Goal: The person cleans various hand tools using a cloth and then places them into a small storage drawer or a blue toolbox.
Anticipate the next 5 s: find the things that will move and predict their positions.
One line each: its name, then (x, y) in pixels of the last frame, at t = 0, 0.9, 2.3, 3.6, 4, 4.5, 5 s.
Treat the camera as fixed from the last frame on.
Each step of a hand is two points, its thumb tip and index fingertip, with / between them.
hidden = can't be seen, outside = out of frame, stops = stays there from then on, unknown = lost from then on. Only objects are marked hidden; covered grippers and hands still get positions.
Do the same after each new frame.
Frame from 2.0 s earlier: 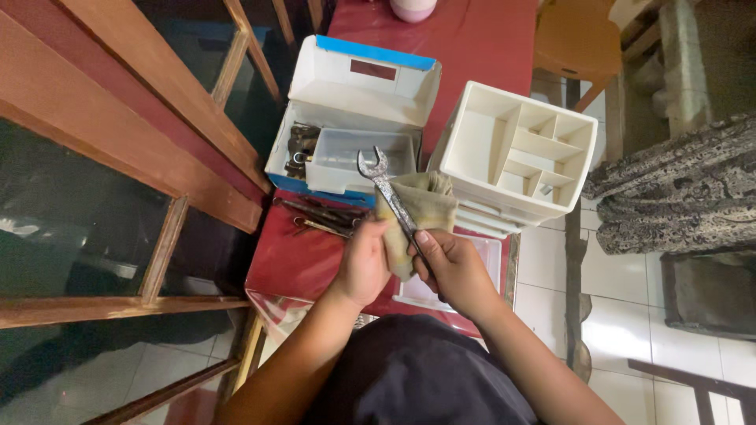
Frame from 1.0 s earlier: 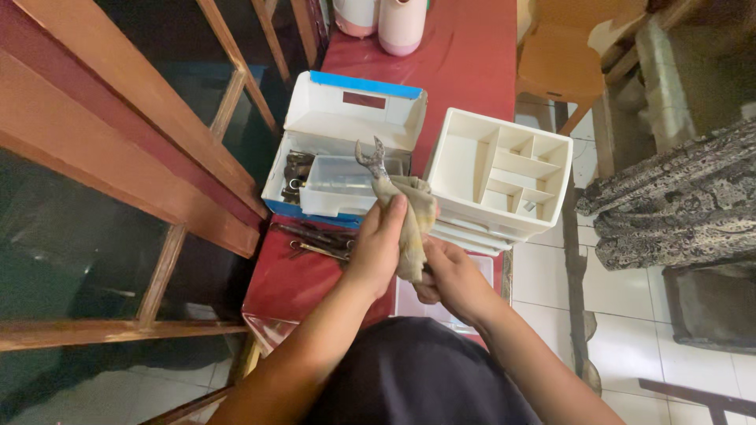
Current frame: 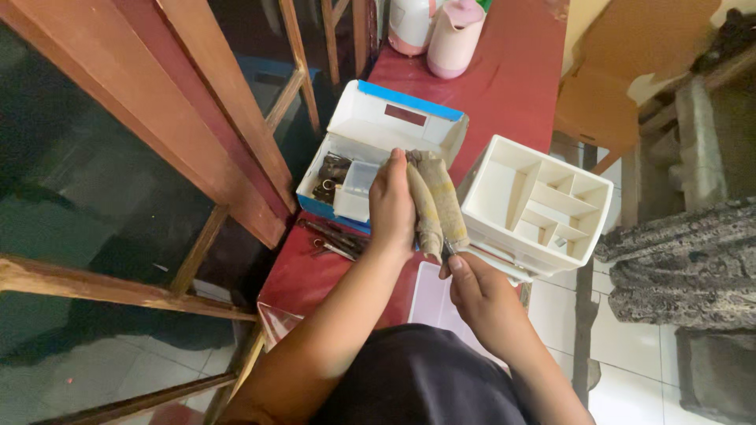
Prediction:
combination wrench: (444, 246) (536, 249) (444, 243) (476, 258) (465, 249) (472, 244) (450, 227)
beige cleaning cloth: (432, 203) (481, 303) (435, 185) (394, 174) (444, 244) (461, 236) (458, 225)
left hand: (396, 152)/(421, 160) (508, 286)/(512, 292) (406, 135)/(447, 153) (338, 136)/(385, 135) (431, 225)/(486, 215) (418, 202)/(463, 215) (445, 202)/(465, 208)
right hand: (454, 261)/(442, 280) (606, 182)/(594, 196) (442, 269)/(434, 260) (477, 284)/(461, 282) (473, 266)/(475, 256) (480, 261)/(468, 263) (460, 249)/(448, 270)

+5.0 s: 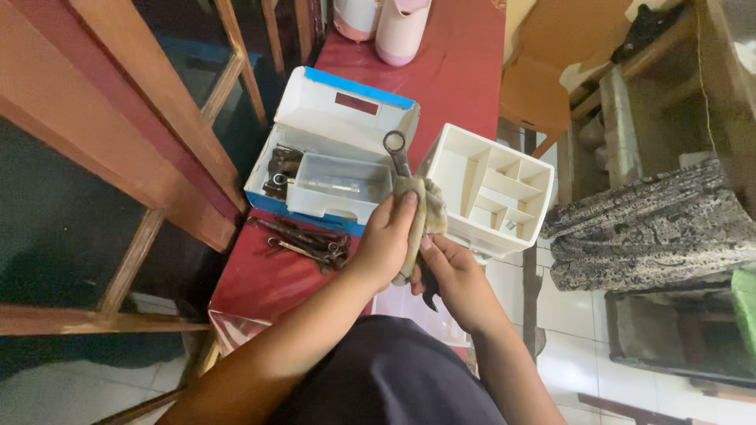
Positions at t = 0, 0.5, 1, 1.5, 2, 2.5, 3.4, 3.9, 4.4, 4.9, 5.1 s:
combination wrench: (415, 221) (418, 206) (434, 213) (508, 253) (488, 265) (419, 294) (438, 284) (421, 277) (407, 288) stops
beige cleaning cloth: (423, 218) (432, 203) (427, 252) (447, 293) (312, 279) (319, 286) stops
left hand: (409, 196)/(429, 201) (411, 177)/(431, 175) (436, 219)/(449, 228) (470, 276)/(467, 283) (323, 264)/(316, 254) (393, 274)/(394, 273) (374, 279)/(371, 272) (368, 293)/(368, 288) (344, 282)/(348, 274) (289, 252)/(287, 245) (287, 238)/(296, 227)
right hand: (426, 242)/(415, 265) (428, 241)/(419, 266) (506, 194)/(464, 194) (566, 208)/(545, 215) (499, 243)/(495, 238) (401, 288)/(397, 294) (431, 290)/(434, 289) (414, 283)/(415, 278) (484, 293)/(485, 286) (406, 291)/(405, 281) (393, 293)/(393, 284)

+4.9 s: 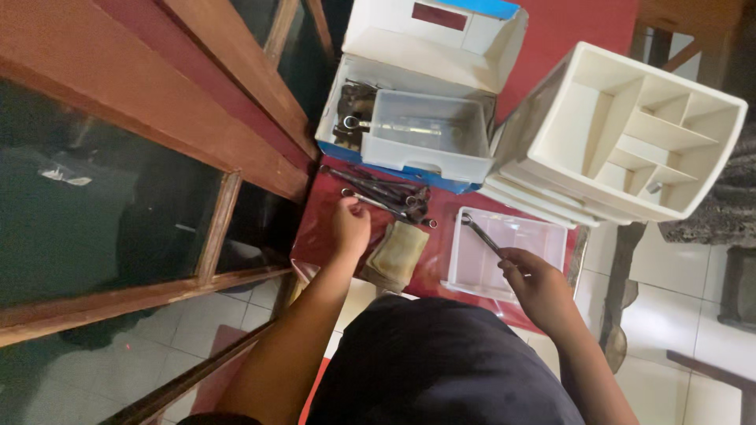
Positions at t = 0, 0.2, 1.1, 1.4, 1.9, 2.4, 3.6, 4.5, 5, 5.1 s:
beige cleaning cloth: (397, 255) (397, 255) (387, 255) (399, 259) (502, 238) (513, 230) (566, 224) (621, 189) (494, 205) (512, 208)
dark ring wrench: hidden hidden (347, 216) (338, 226) (415, 200) (484, 236) (502, 183) (514, 240) (536, 229) (544, 233)
left hand: (365, 209)/(362, 201) (366, 198)/(375, 186) (347, 226)/(342, 213) (343, 224)/(344, 210) (420, 205)/(428, 188) (497, 251)/(502, 238) (511, 186)/(533, 169) (501, 257)/(499, 257) (514, 263)/(520, 269) (510, 255)/(510, 266)
right hand: (507, 267)/(502, 253) (491, 269)/(489, 256) (394, 254)/(405, 216) (405, 264)/(408, 250) (531, 268)/(517, 246) (546, 294)/(547, 285) (682, 231)/(632, 190) (753, 234)/(696, 182) (552, 221)/(516, 213) (577, 211)/(530, 212)

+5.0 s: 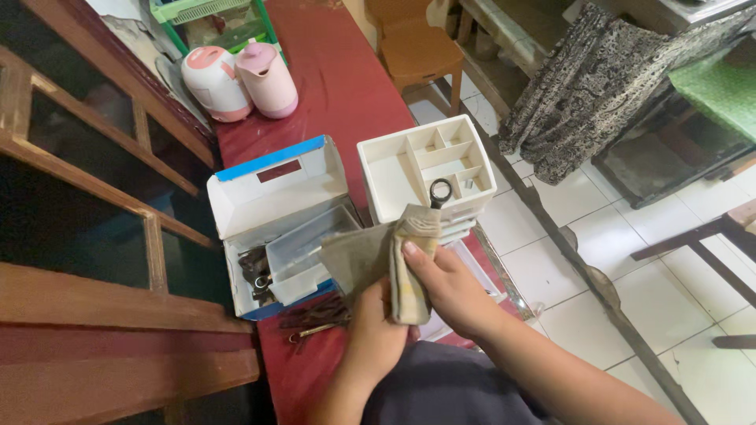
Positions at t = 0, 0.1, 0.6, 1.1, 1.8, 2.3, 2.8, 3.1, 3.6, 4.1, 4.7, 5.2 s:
beige cleaning cloth: (390, 260) (401, 254) (430, 209) (405, 264) (411, 334) (412, 344) (438, 258) (424, 278) (478, 246) (489, 253) (512, 249) (373, 303)
dark ring wrench: (413, 260) (419, 260) (439, 268) (445, 230) (365, 271) (335, 308) (338, 321) (423, 299) (427, 304) (443, 302) (421, 318) (402, 261)
left hand: (416, 293)/(424, 294) (410, 290)/(418, 297) (413, 305)/(424, 311) (416, 291)/(423, 284) (354, 234)/(377, 236) (269, 272)/(272, 266) (315, 284)/(316, 274) (424, 312)/(424, 307) (423, 319)/(419, 313) (429, 326)/(429, 314) (407, 341)/(412, 326) (393, 310)/(415, 329)
right hand: (417, 248)/(398, 258) (423, 233)/(404, 252) (472, 207)/(446, 210) (425, 254)/(406, 252) (396, 307)/(387, 330) (400, 326)/(389, 331) (471, 237)/(434, 238) (442, 265)/(431, 249) (502, 206)/(473, 200) (495, 208)/(468, 198) (506, 222)/(501, 220) (402, 289)/(385, 301)

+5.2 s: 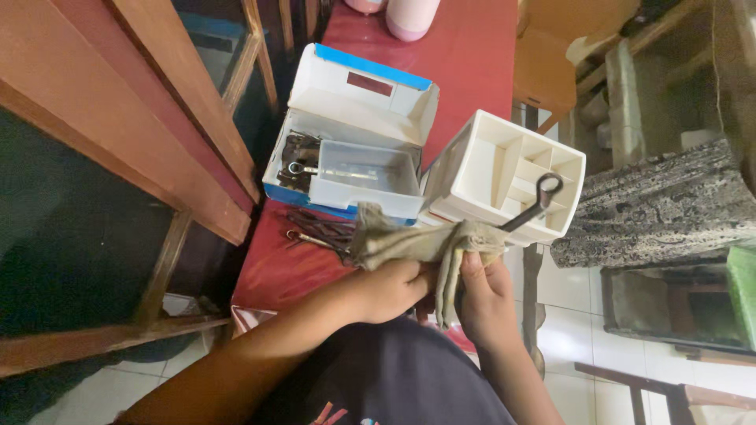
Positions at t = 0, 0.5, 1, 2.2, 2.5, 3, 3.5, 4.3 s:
beige cleaning cloth: (435, 250) (436, 308) (432, 288) (510, 323) (522, 328) (510, 331) (451, 330) (522, 281)
dark ring wrench: (487, 236) (430, 235) (397, 212) (486, 280) (465, 270) (445, 267) stops
left hand: (445, 268)/(446, 296) (434, 230)/(462, 224) (366, 171)/(393, 183) (383, 271)/(392, 272) (370, 257)/(380, 259) (367, 231)/(375, 234) (351, 224)/(352, 219) (329, 245)/(337, 225)
right hand: (472, 257)/(446, 256) (448, 258)/(433, 259) (445, 264)/(428, 261) (498, 304)/(496, 301) (483, 293)/(482, 296) (542, 301)/(533, 295) (471, 301)/(472, 296) (571, 300)/(545, 257)

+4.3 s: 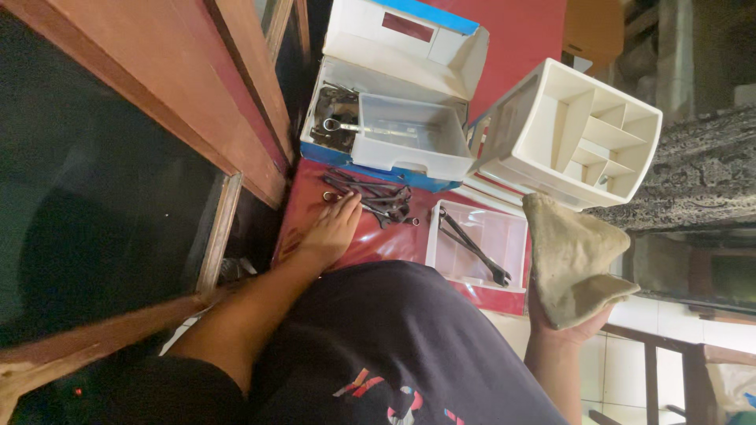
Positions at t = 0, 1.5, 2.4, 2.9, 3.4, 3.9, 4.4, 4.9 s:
beige cleaning cloth: (572, 260) (440, 269) (727, 323) (671, 320) (627, 283) (586, 252) (637, 220) (466, 236)
silver offset ring wrench: (369, 208) hidden (482, 243) (496, 259) (497, 265) (481, 273) (500, 262) (489, 247)
left hand: (352, 224)/(358, 203) (437, 253)/(437, 249) (450, 250)/(460, 239) (462, 249)/(477, 244) (459, 240)/(459, 274) (475, 257)/(474, 293) (475, 269)/(470, 292) (484, 274)/(479, 294)
right hand: (630, 281)/(597, 234) (449, 276)/(462, 244) (741, 355)/(707, 296) (705, 324)/(669, 265) (682, 301)/(637, 247) (663, 269)/(617, 234) (697, 234)/(665, 207) (509, 247)/(483, 227)

